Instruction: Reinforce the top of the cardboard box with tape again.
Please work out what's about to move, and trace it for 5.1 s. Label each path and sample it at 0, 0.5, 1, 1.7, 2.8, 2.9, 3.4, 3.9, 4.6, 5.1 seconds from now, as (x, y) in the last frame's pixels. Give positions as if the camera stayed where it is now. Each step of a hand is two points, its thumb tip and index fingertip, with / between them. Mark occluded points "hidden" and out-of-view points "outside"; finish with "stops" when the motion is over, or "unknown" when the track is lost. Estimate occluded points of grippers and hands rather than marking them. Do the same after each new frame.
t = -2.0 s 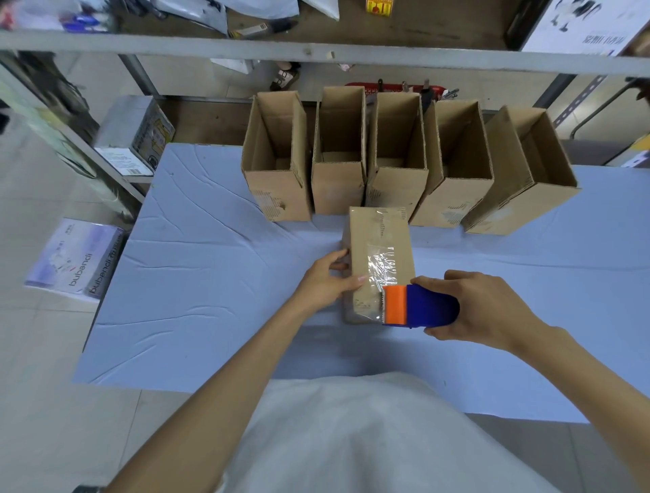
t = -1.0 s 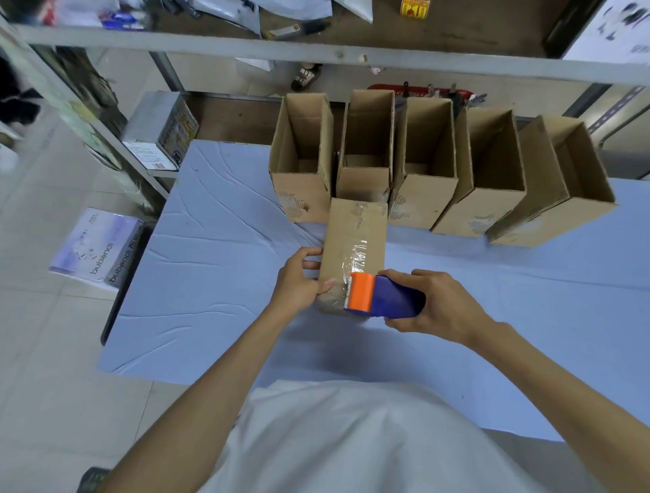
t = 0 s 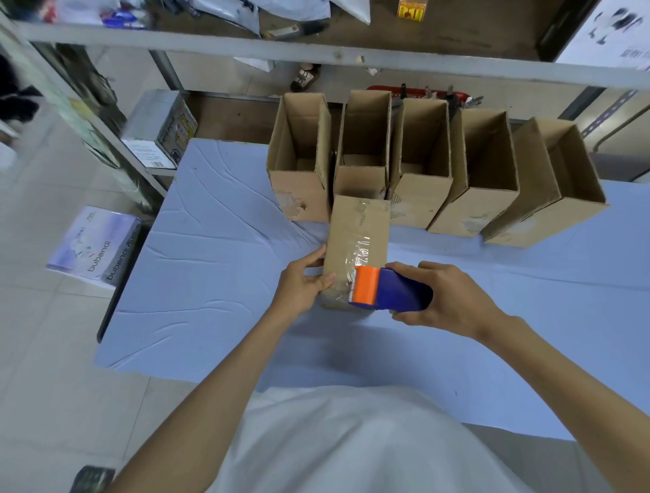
blue and orange tape dispenser: (390, 290) (390, 285) (388, 287) (448, 306) (439, 304) (436, 304) (418, 297) (444, 312) (437, 292) (439, 290)
left hand: (336, 272)/(326, 242) (347, 275)/(333, 249) (339, 280)/(328, 257) (337, 279)/(327, 256) (337, 279)/(327, 257) (338, 278)/(328, 256) (339, 278)/(328, 256) (335, 280)/(324, 258) stops
right hand: (392, 312)/(387, 257) (391, 308)/(387, 255) (388, 309)/(381, 258) (446, 326)/(439, 273) (442, 319)/(428, 270) (438, 316)/(425, 270) (420, 310)/(412, 275) (431, 317)/(431, 291) (430, 308)/(421, 276) (402, 304)/(412, 268)

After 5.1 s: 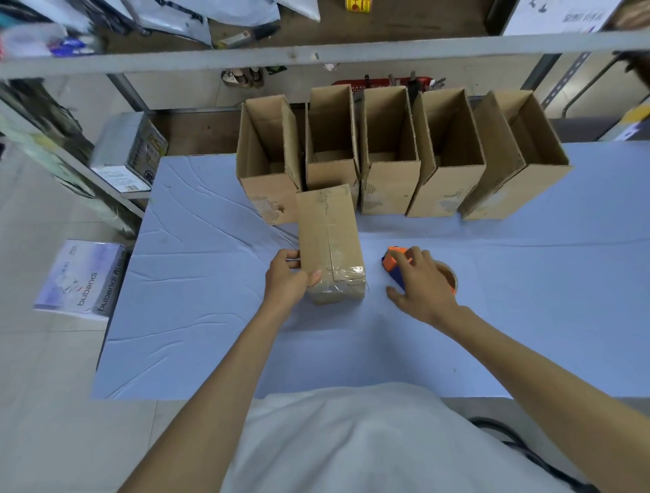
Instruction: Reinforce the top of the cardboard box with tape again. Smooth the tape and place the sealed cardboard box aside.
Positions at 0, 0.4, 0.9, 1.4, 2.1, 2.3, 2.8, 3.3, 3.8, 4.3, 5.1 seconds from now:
taped cardboard box: (330, 245) (344, 248) (363, 251) (329, 253) (321, 258) (328, 263) (337, 275) (340, 258) (340, 251) stops
left hand: (319, 272)/(303, 256) (323, 244)/(327, 253) (330, 225)/(331, 191) (327, 215)/(312, 193) (319, 230)/(310, 217) (320, 233)/(310, 220) (321, 234)/(310, 223) (318, 230)/(306, 219) (316, 225)/(312, 207) (318, 225)/(290, 202) (316, 218)/(312, 203)
right hand: (389, 291)/(394, 254) (373, 254)/(376, 246) (384, 223)/(372, 218) (360, 226)/(353, 226) (349, 246)/(348, 246) (360, 231)/(359, 236) (376, 216)/(371, 224) (357, 218)/(367, 191) (367, 222)/(385, 213) (368, 218)/(375, 206) (374, 210)/(376, 211)

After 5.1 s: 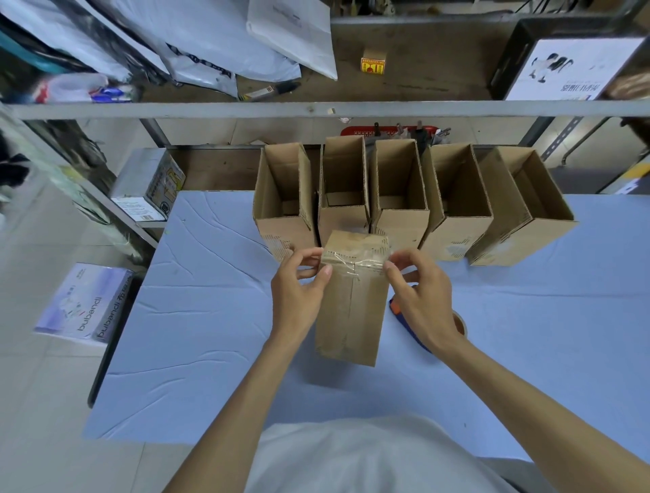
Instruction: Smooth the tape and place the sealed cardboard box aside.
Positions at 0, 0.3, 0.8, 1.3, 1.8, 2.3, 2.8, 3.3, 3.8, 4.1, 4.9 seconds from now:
taped cardboard box: (352, 299) (355, 298) (354, 301) (356, 301) (357, 303) (360, 304) (357, 308) (359, 309) (357, 307) (355, 301) (397, 305)
left hand: (329, 264)/(326, 251) (333, 253)/(318, 250) (326, 251)/(325, 264) (339, 255)/(331, 267) (335, 261)/(330, 272) (337, 258)/(329, 255) (342, 261)/(329, 258) (352, 267)/(330, 256) (332, 255)/(327, 255) (340, 279)/(321, 260) (380, 291)/(371, 267)
right hand: (387, 259)/(388, 260) (380, 257)/(390, 256) (391, 261)/(389, 265) (383, 260)/(386, 273) (384, 257)/(385, 275) (385, 254)/(390, 251) (372, 271)/(381, 260) (368, 277)/(379, 257) (384, 268)/(378, 259) (380, 301)/(379, 265) (427, 297)/(427, 285)

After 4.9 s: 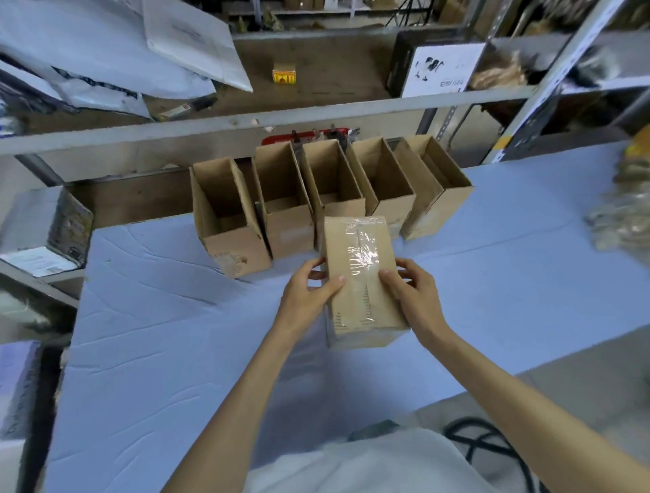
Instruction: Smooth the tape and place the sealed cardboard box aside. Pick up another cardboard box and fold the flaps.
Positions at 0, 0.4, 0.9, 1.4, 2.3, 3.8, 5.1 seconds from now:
taped cardboard box: (363, 282) (419, 274) (508, 260) (517, 213) (474, 180) stops
cardboard box with flaps: (434, 186) (434, 186) (434, 186) (434, 186) (434, 186) (443, 216) (320, 283)
left hand: (345, 274)/(329, 257) (417, 268)/(400, 243) (523, 247)/(496, 230) (544, 210)/(513, 196) (490, 184)/(463, 172) (449, 229)/(458, 235) (261, 291)/(252, 274)
right hand: (385, 269)/(381, 260) (448, 265)/(447, 253) (547, 248)/(546, 242) (549, 207)/(548, 193) (505, 176)/(504, 163) (484, 184)/(486, 170) (379, 260)/(375, 245)

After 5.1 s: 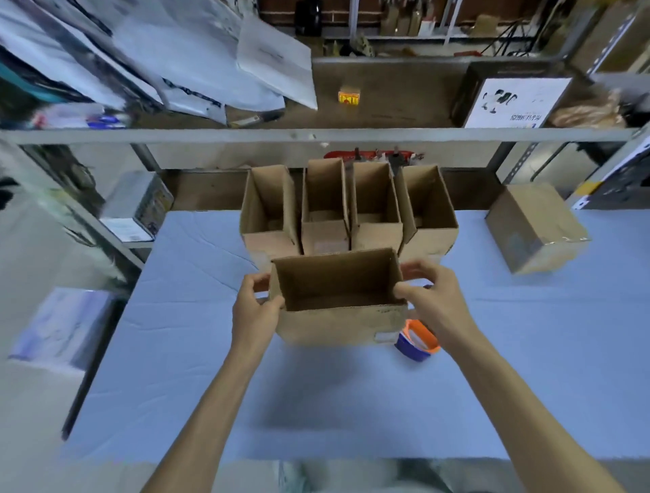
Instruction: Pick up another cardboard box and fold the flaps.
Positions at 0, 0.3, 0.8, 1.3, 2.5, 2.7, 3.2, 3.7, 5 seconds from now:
cardboard box with flaps: (337, 298) (324, 316) (323, 321) stops
left hand: (276, 291)/(272, 274) (271, 299)/(266, 291) (276, 317)/(269, 298) (281, 327)/(271, 298) (287, 324)/(276, 310) (289, 329)/(256, 293) (290, 327)/(271, 311) (286, 308)/(272, 298) (295, 316)/(277, 302)
right hand: (394, 287)/(394, 271) (373, 312)/(374, 296) (372, 317)/(378, 307) (367, 331)/(374, 309) (350, 332)/(355, 311) (349, 337)/(382, 285) (349, 336)/(363, 311) (350, 313)/(373, 302) (346, 310)/(370, 315)

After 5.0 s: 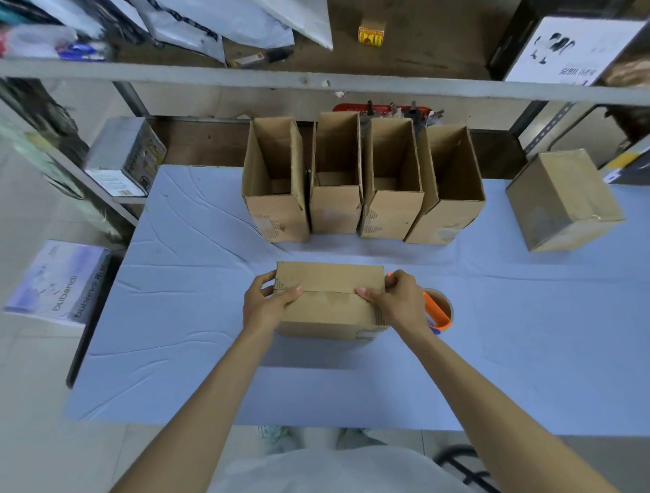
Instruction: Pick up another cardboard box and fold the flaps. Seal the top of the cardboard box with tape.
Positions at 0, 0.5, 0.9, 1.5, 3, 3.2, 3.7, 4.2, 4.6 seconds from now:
blue and orange tape dispenser: (433, 310) (416, 300) (412, 251) (324, 262) (331, 259) (329, 260) stops
cardboard box with flaps: (330, 300) (332, 297) (329, 298) (339, 310) stops
left hand: (302, 289)/(283, 274) (303, 286)/(285, 274) (306, 284)/(289, 274) (317, 281)/(302, 272) (300, 260)/(298, 260) (300, 260)/(299, 262) (299, 258)/(297, 261) (297, 258)/(296, 263) (292, 258)/(290, 264)
right hand: (358, 285)/(383, 292) (403, 319)/(416, 307) (410, 258)/(420, 250) (328, 288)/(336, 247) (331, 287)/(341, 243) (330, 289)/(340, 246) (328, 288)/(340, 246) (327, 290)/(341, 246) (333, 291)/(342, 246)

